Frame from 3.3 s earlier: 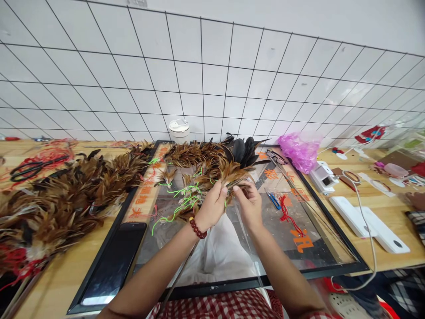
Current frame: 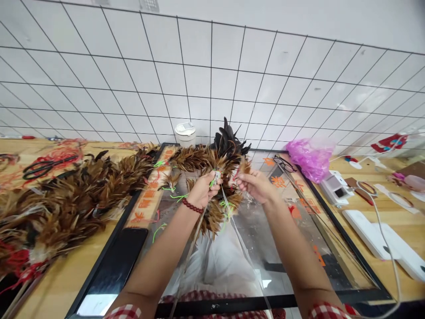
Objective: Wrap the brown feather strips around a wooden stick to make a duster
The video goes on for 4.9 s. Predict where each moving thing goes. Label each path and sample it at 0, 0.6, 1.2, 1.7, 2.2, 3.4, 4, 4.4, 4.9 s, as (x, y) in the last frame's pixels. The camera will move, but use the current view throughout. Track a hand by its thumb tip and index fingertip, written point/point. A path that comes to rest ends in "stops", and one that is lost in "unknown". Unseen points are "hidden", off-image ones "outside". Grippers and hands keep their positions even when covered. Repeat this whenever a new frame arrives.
feather duster on wooden stick: (221, 161) (225, 163) (231, 168) (256, 201) (249, 196) (248, 165) (231, 150) (219, 148) (221, 148)
white plastic binding string: (239, 237) (237, 235) (268, 228) (272, 234) hidden (273, 251) (247, 206) (243, 216) (238, 226)
small brown feather bunch: (242, 171) (229, 170) hidden hidden hidden hidden hidden hidden hidden
small brown feather bunch with green thread: hidden hidden hidden hidden hidden hidden hidden (230, 195) (248, 183)
left hand: (218, 171)/(218, 178) (223, 171)/(222, 180) (225, 183)/(223, 186) (244, 220)/(248, 212) (232, 218)/(235, 215) (244, 185)/(237, 184) (221, 162)/(223, 168) (211, 159)/(217, 162) (214, 160)/(217, 164)
right hand: (237, 176)/(236, 179) (221, 176)/(224, 176) (241, 195)/(241, 199) (238, 197)/(240, 199) unknown

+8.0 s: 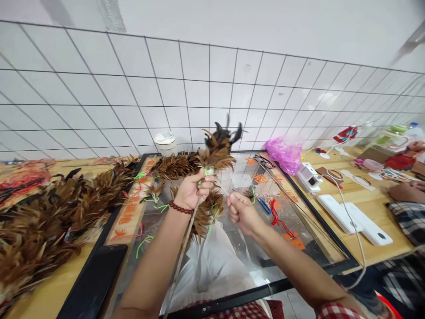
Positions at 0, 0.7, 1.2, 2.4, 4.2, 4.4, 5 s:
feather duster on wooden stick: (215, 158) (210, 158) (204, 159) (219, 162) (184, 132) (193, 139) (187, 147)
white plastic binding string: (240, 232) (232, 234) (225, 233) (259, 233) (222, 227) (220, 213) (206, 186)
small brown feather bunch with green thread: (250, 192) (243, 198) (211, 165) hidden hidden hidden hidden
left hand: (206, 171)/(209, 173) (201, 173)/(207, 174) (201, 171)/(200, 177) (221, 180)/(216, 182) (181, 149)/(187, 152) (188, 155)/(195, 157) (177, 163)/(187, 164)
right hand: (228, 194)/(228, 204) (249, 196)/(245, 195) (208, 172)/(214, 172) (229, 180)/(227, 184) unknown

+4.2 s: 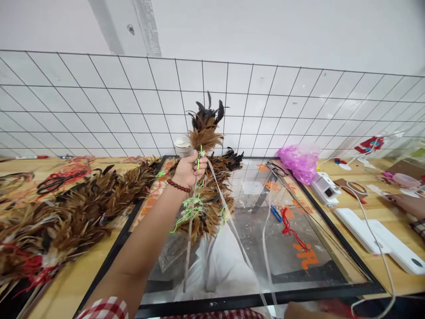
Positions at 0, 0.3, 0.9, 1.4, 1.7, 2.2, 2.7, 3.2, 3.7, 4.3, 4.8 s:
feather duster on wooden stick: (205, 137) (212, 143) (206, 150) (180, 143) (174, 145) (183, 148) (197, 153) (208, 153) (205, 155) (214, 157) (219, 160)
white plastic binding string: (234, 226) (232, 213) (221, 186) (210, 206) (208, 208) (217, 221) (222, 231) (223, 236) (226, 238) (232, 248) (235, 247)
small brown feather bunch: hidden hidden hidden (212, 181) (215, 185) (226, 191) (231, 180) (210, 163) (214, 160) hidden hidden
left hand: (201, 152)/(206, 155) (206, 157)/(213, 160) (197, 164)/(206, 165) (179, 163)/(187, 160) (173, 164)/(181, 161) (183, 165)/(191, 163) (195, 168)/(201, 170) (207, 168)/(209, 176) (208, 170)/(205, 177) (216, 174)/(212, 177) (222, 177)/(220, 176)

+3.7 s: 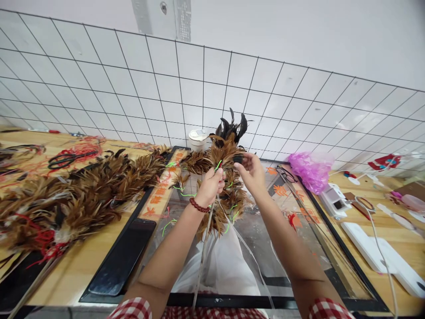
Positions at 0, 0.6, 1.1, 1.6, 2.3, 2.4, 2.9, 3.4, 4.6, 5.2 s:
feather duster on wooden stick: (224, 152) (236, 155) (241, 158) (246, 178) (254, 204) (251, 216) (233, 149) (198, 122) (174, 126) (206, 144)
white plastic binding string: (240, 237) (249, 249) (251, 248) (256, 228) (264, 235) (265, 230) (261, 210) (223, 203) (202, 197) (218, 214)
small brown feather bunch with green thread: hidden hidden hidden hidden hidden hidden hidden (240, 204) (241, 194) (239, 161)
left hand: (228, 167)/(222, 174) (238, 172)/(230, 175) (243, 177)/(238, 175) unknown
right hand: (233, 166)/(238, 157) (239, 179)/(241, 182) (238, 173)/(240, 173) (244, 188)/(244, 193) (240, 192)/(241, 192) (252, 192)/(253, 193) (265, 217)/(262, 224) unknown

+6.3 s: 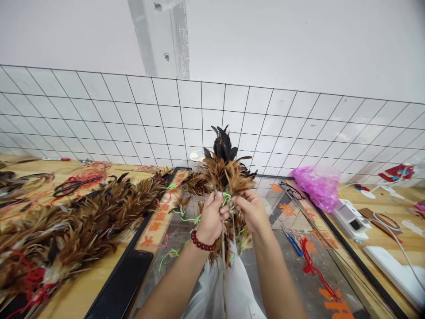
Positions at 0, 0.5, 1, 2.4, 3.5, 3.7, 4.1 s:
feather duster on wooden stick: (222, 170) (218, 170) (219, 170) (255, 231) (230, 244) (224, 186) (207, 170)
white plastic binding string: (234, 244) (231, 250) (229, 253) (285, 284) (297, 309) (258, 249) (232, 250)
small brown feather bunch with green thread: (236, 181) (227, 183) (228, 184) hidden hidden hidden hidden
left hand: (226, 194)/(221, 200) (223, 192)/(217, 198) (226, 193)/(221, 197) (245, 233)/(242, 231) (203, 250)/(200, 248) (207, 208)/(193, 212) (195, 188)/(197, 193)
right hand: (233, 199)/(237, 202) (221, 199)/(226, 201) (222, 198)/(229, 195) (245, 210)/(243, 212) (259, 245)/(262, 252) (260, 256)/(261, 267) (253, 289)/(260, 305)

